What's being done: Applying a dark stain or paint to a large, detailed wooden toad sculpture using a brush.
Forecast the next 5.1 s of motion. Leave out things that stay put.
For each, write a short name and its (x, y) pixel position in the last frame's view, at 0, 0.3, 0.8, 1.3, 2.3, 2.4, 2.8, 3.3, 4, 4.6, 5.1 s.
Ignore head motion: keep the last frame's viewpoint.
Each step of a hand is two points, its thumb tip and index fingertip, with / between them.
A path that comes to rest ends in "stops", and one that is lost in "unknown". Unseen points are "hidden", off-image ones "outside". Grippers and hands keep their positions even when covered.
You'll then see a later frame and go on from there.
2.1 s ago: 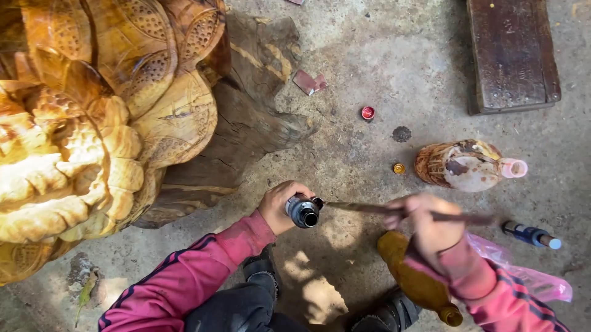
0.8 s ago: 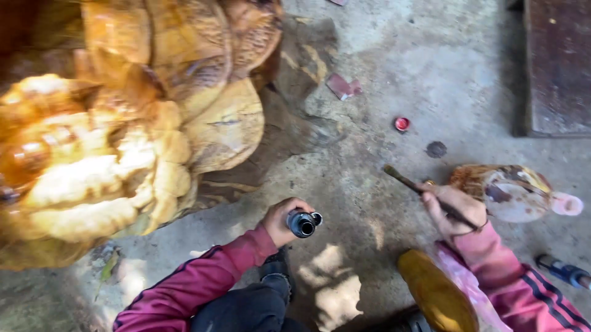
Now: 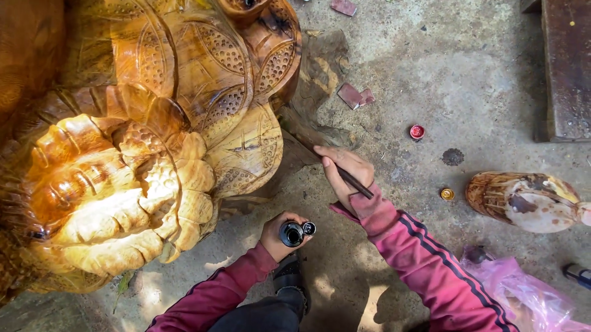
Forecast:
long wooden paintbrush: (328, 161) (329, 160) (332, 160) (414, 175) hidden hidden hidden hidden hidden hidden hidden
small dark stain bottle with cap: (293, 233) (292, 233) (293, 229) outside hidden hidden hidden hidden hidden hidden hidden
left hand: (309, 237)/(300, 224) (309, 236)/(299, 223) (314, 230)/(302, 218) (325, 329)/(311, 311) unknown
right hand: (324, 158)/(314, 152) (329, 158)/(319, 151) (332, 156)/(321, 152) (450, 163)/(409, 168) unknown

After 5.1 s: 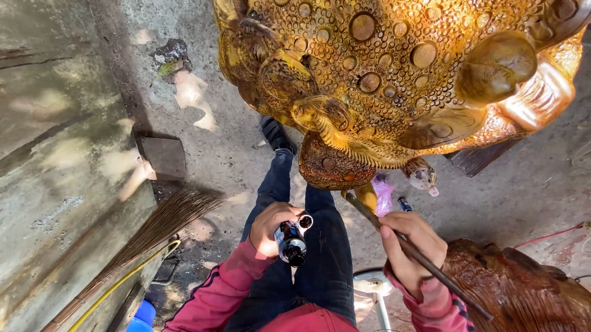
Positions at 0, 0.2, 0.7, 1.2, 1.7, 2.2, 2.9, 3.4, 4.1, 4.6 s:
long wooden paintbrush: (416, 255) (425, 238) (370, 251) (410, 243) (373, 253) (382, 248) (351, 232) (371, 223) (353, 216) (403, 228)
small dark stain bottle with cap: (291, 243) (289, 243) (285, 239) (285, 239) (284, 238) (274, 233) (269, 232) stops
left hand: (299, 227)/(297, 219) (297, 229)/(294, 222) (295, 225)/(290, 219) (293, 225)/(290, 219) (291, 223)/(289, 218) (281, 215)/(276, 214) (273, 223)/(272, 212) (272, 217)/(264, 208) (271, 217)/(267, 208) (271, 220)/(271, 210)
right hand: (383, 228)/(381, 224) (393, 209)/(391, 208) (347, 229)/(346, 219) (380, 212)/(377, 211) (349, 216)/(349, 213) (359, 212)/(360, 213) (325, 206)/(320, 196) (341, 201)/(339, 196) (320, 197)/(320, 190) (369, 201)/(367, 200)

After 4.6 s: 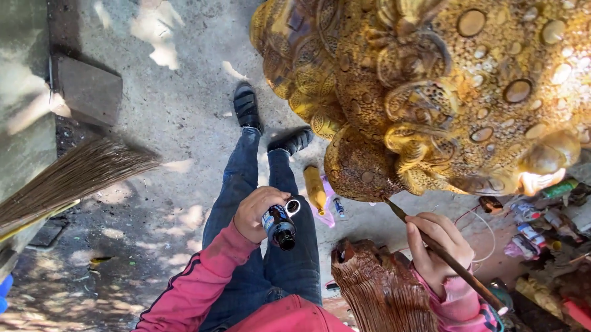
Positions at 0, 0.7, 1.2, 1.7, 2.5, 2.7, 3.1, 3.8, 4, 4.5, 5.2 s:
long wooden paintbrush: (443, 255) (440, 257) (396, 293) (428, 273) (395, 269) (400, 271) (376, 265) (373, 194) (376, 168) (371, 146) (411, 259)
small dark stain bottle with cap: (279, 226) (309, 242) (338, 258) (322, 250) (306, 247) (294, 241) (273, 230) (308, 222) (315, 207) (325, 193) (326, 236)
left hand: (286, 216)/(285, 205) (319, 238)/(315, 223) (342, 237)/(343, 232) (338, 237)/(334, 228) (322, 232)/(319, 227) (311, 227)/(308, 221) (296, 217)/(291, 209) (314, 222)/(318, 213) (319, 209)/(324, 200) (329, 193)/(328, 185) (334, 231)/(338, 223)
right hand: (411, 224)/(407, 222) (420, 228)/(415, 224) (378, 268)/(374, 262) (409, 254)/(408, 245) (381, 241)/(389, 233) (382, 239)/(387, 233) (365, 239)/(367, 233) (376, 190)/(370, 188) (378, 169)/(378, 167) (370, 145)/(373, 142) (407, 256)/(400, 247)

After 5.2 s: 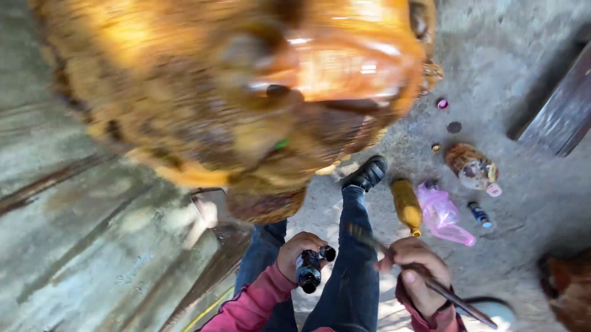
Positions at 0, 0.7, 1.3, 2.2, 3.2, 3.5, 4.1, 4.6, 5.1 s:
long wooden paintbrush: (423, 277) (232, 302) (241, 303) (226, 297) (283, 291) (270, 316) (353, 266) (370, 218) (365, 211)
small dark stain bottle with cap: (309, 270) (196, 281) (177, 272) (163, 264) (170, 269) (182, 275) (201, 278) (209, 278) (218, 283)
left hand: (328, 262)/(319, 251) (209, 268)/(203, 263) (197, 263)/(185, 254) (183, 252)/(170, 244) (194, 259)/(183, 250) (210, 264)/(196, 258) (232, 268)/(216, 260) (235, 275)/(226, 258) (250, 273)/(237, 261)
right hand: (408, 273)/(397, 260) (225, 262)/(232, 255) (242, 250)/(248, 265) (229, 249)/(238, 248) (268, 243)/(266, 236) (252, 255)/(253, 251) (336, 220)/(321, 219) (349, 191)/(325, 200) (344, 187)/(324, 194)

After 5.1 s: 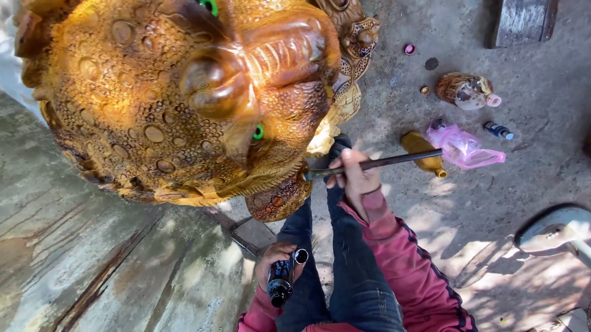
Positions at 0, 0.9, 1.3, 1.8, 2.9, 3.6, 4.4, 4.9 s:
long wooden paintbrush: (375, 163) (369, 155) (368, 173) (360, 247) (257, 263) (290, 284) (415, 331) (417, 328)
small dark stain bottle with cap: (280, 281) (295, 277) (294, 279) (256, 293) (177, 291) (186, 313) outside outside
left hand: (304, 262)/(288, 256) (317, 260)/(303, 252) (316, 260)/(301, 253) (277, 271)/(262, 272) (186, 276)/(181, 273) (205, 301)/(193, 296) outside outside
right hand: (347, 152)/(334, 167) (343, 141)/(329, 162) (338, 163)/(328, 174) (334, 216)/(327, 215) (251, 230)/(258, 237) (273, 252)/(271, 245) (407, 318)/(405, 308) (412, 314)/(403, 295)

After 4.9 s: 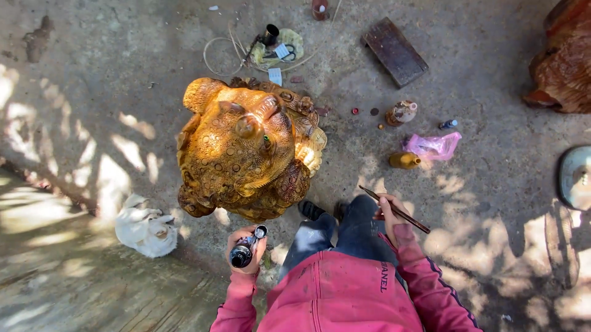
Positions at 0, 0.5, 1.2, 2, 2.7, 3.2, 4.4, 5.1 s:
long wooden paintbrush: (395, 209) (386, 172) (322, 102) (305, 105) (298, 108) (282, 100) (305, 108) (320, 106)
small dark stain bottle with cap: (244, 251) (282, 207) (334, 156) (328, 157) (331, 164) (331, 163) (335, 155) (337, 151)
left hand: (264, 237)/(252, 237) (300, 196)/(288, 193) (345, 147)/(334, 146) (338, 147)/(326, 148) (341, 151)/(330, 152) (341, 151)/(331, 153) (346, 146)/(335, 146) (347, 141)/(338, 142)
right hand: (383, 198)/(377, 196) (374, 164)/(372, 165) (310, 101)/(308, 104) (295, 103)/(294, 105) (285, 106)/(286, 109) (273, 100)/(273, 101) (295, 105)/(294, 105) (317, 104)/(316, 109)

